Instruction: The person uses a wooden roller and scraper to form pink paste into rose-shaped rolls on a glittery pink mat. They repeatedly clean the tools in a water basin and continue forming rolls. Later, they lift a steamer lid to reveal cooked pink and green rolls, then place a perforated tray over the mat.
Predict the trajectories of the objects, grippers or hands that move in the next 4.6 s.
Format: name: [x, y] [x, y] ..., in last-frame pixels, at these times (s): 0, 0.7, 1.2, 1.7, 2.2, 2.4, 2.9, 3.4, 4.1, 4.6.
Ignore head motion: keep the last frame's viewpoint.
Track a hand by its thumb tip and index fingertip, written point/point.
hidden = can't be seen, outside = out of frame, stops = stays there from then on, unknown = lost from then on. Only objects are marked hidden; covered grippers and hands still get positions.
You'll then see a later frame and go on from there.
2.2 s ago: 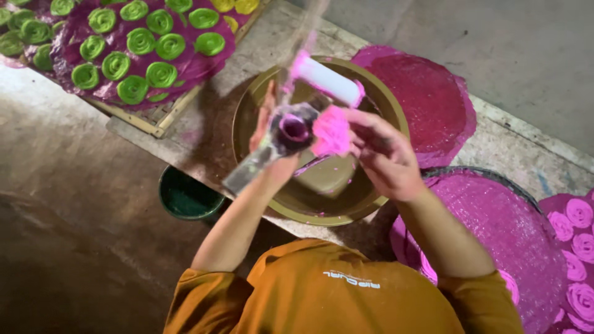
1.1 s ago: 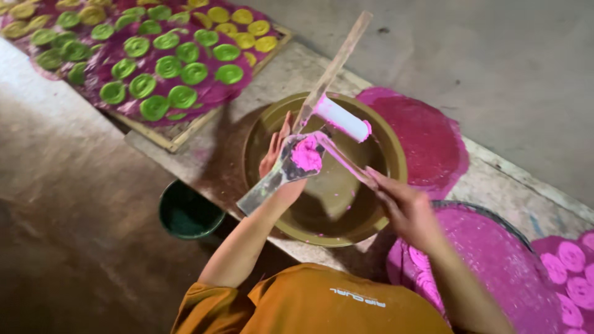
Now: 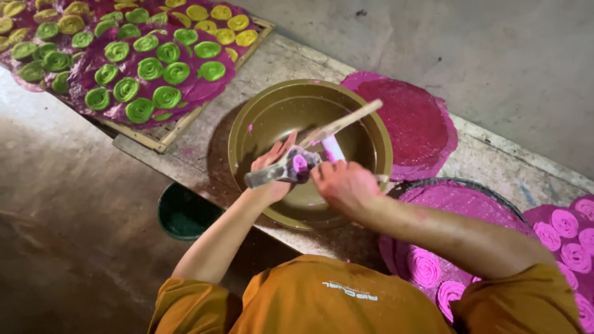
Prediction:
wooden dough press: [300, 161] [399, 210] [469, 255] [481, 242] [480, 235] [473, 233] [484, 235] [473, 228] [474, 224] [493, 216]
thin flat scraper stick: [379, 178] [432, 122] stops
left hand: [305, 169]/[296, 136] [372, 237]/[378, 238] [446, 270]/[456, 259] [467, 269]/[479, 259] [436, 162]/[451, 176] [428, 166]/[439, 181] [434, 164]/[444, 180] [425, 158]/[437, 174] [429, 153]/[438, 170] [454, 146]/[463, 162]
right hand: [328, 178]/[328, 166] [462, 191]/[431, 171] [527, 306]/[565, 284] [533, 269]/[504, 235] [514, 265]/[501, 298] [503, 261]/[494, 290] [520, 266]/[510, 295] [509, 258]/[500, 287] [506, 255]/[499, 284] [526, 243]/[519, 271]

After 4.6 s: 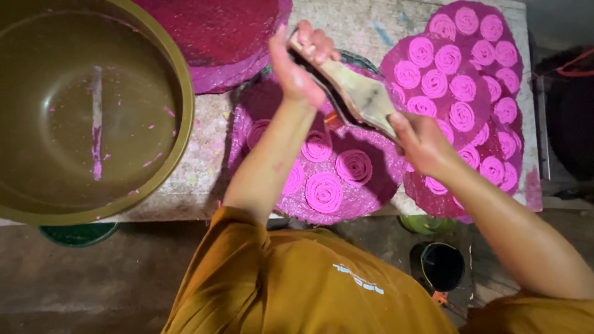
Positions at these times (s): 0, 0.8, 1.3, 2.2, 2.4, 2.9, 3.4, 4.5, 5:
wooden dough press: [356, 100] [406, 130] [400, 152] [446, 165] [456, 173] [471, 171] [387, 122] [431, 90] [404, 162]
small coil of pink paste: [316, 147] [338, 149] [353, 151] [352, 157] [341, 161] stops
left hand: [282, 26]/[302, 45] [336, 52]/[355, 73] [334, 152]/[343, 133] [335, 150]/[343, 123] [325, 149]/[337, 119] [322, 143]/[343, 133] [355, 35]/[356, 56] [368, 128]/[351, 97] [408, 234]/[458, 222]
right hand: [394, 115]/[396, 141] [447, 152]/[444, 186] [446, 175]/[427, 202] [465, 202]/[427, 197] [468, 210]/[430, 207] [477, 213]/[442, 202] [416, 140]/[407, 166] [454, 120]/[421, 143] [408, 196]/[385, 232]

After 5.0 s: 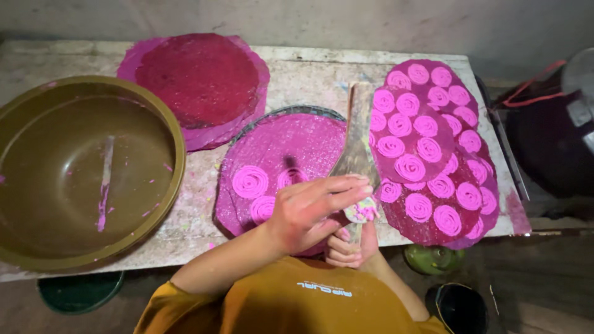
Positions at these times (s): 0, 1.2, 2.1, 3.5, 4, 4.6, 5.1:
wooden dough press: [358, 172] [361, 165] [361, 158] [274, 207] [254, 192] [210, 166] [258, 162]
small coil of pink paste: [292, 179] [292, 179] [292, 179] [292, 179] [292, 179] [321, 146] [262, 164]
left hand: [342, 216]/[365, 191] [341, 228]/[341, 229] [317, 209]/[306, 174] [266, 240]/[271, 237] [253, 223]/[257, 219] [226, 179]/[216, 169] [269, 168]/[249, 137]
right hand: [368, 202]/[349, 237] [373, 196]/[350, 232] [367, 207]/[344, 212] [339, 229]/[326, 237] [334, 187]/[305, 179] [320, 155]/[318, 148] [295, 178]/[268, 169]

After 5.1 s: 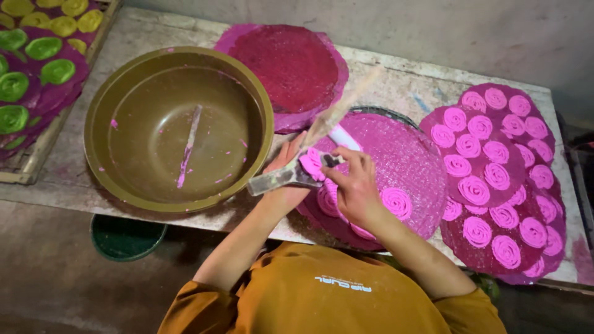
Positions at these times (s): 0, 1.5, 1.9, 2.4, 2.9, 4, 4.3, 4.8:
wooden dough press: [311, 160] [96, 177] [108, 142] [136, 157] [97, 167] [357, 154] [386, 154] [367, 162]
thin flat scraper stick: [189, 147] [206, 162] [170, 186] [193, 167] [191, 179] [219, 134] stops
small coil of pink paste: [313, 163] [81, 186] [101, 148] [136, 165] [97, 168] hidden hidden hidden
left hand: [320, 168]/[308, 135] [112, 174]/[79, 165] [103, 138]/[62, 118] [139, 151]/[82, 133] [100, 158]/[60, 144] [364, 194]/[378, 169] [370, 182]/[382, 144] [313, 108]/[326, 125]
right hand: [345, 181]/[323, 166] [246, 160]/[231, 156] [208, 193]/[198, 184] [227, 166]/[221, 163] [235, 176]/[215, 161] [376, 182]/[385, 134] [422, 171]/[398, 190] [396, 179]/[401, 205]

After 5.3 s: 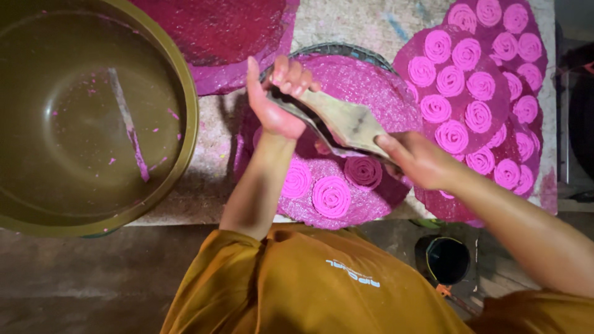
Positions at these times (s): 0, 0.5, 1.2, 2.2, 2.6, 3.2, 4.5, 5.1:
wooden dough press: [343, 125] [341, 101] [332, 90] [427, 82] [449, 99] [384, 128] [409, 129] [414, 130]
round tray with glittery pink mat: [327, 135] [327, 135] [327, 135] [331, 138] [337, 142] [331, 131] stops
left hand: [248, 60]/[276, 84] [240, 24]/[269, 51] [231, 14]/[260, 42] [271, 156]/[261, 126] [262, 161]/[246, 125] [314, 67]/[322, 87] [332, 60]/[339, 82] [335, 57]/[341, 79]
right hand: [380, 138]/[390, 165] [378, 119]/[386, 145] [369, 106]/[377, 132] [465, 111]/[420, 126] [483, 126]/[425, 145] [418, 140]/[416, 166] [450, 142]/[447, 161] [452, 141]/[448, 165]

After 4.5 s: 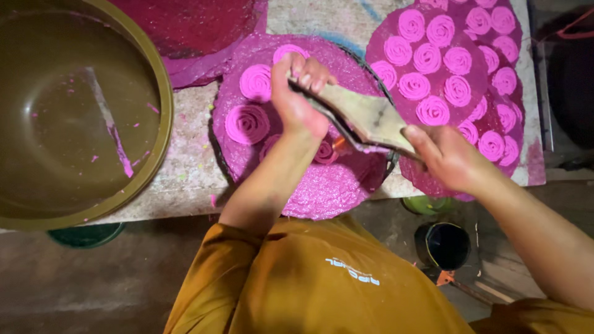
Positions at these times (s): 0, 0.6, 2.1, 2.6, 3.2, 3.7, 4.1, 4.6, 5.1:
wooden dough press: [368, 119] [372, 120] [439, 161] [372, 215] [371, 254] [297, 158] [262, 154] [216, 163] [221, 184]
small coil of pink paste: [300, 126] [300, 126] [300, 126] [300, 126] [300, 126] [300, 126] [301, 117] [302, 108] [298, 144]
left hand: [285, 56]/[295, 77] [287, 53]/[296, 74] [371, 62]/[372, 100] [377, 248]/[399, 207] [320, 248]/[330, 229] [294, 190]/[299, 190] [265, 183]/[269, 175] [237, 185]/[236, 179] [244, 197]/[247, 195]
right hand: [409, 129]/[412, 150] [410, 128]/[412, 154] [490, 188]/[476, 211] [423, 247]/[423, 216] [465, 261]/[455, 246] [368, 126]/[374, 101] [358, 153]/[333, 161] [303, 108]/[307, 97] [300, 155]/[302, 143]

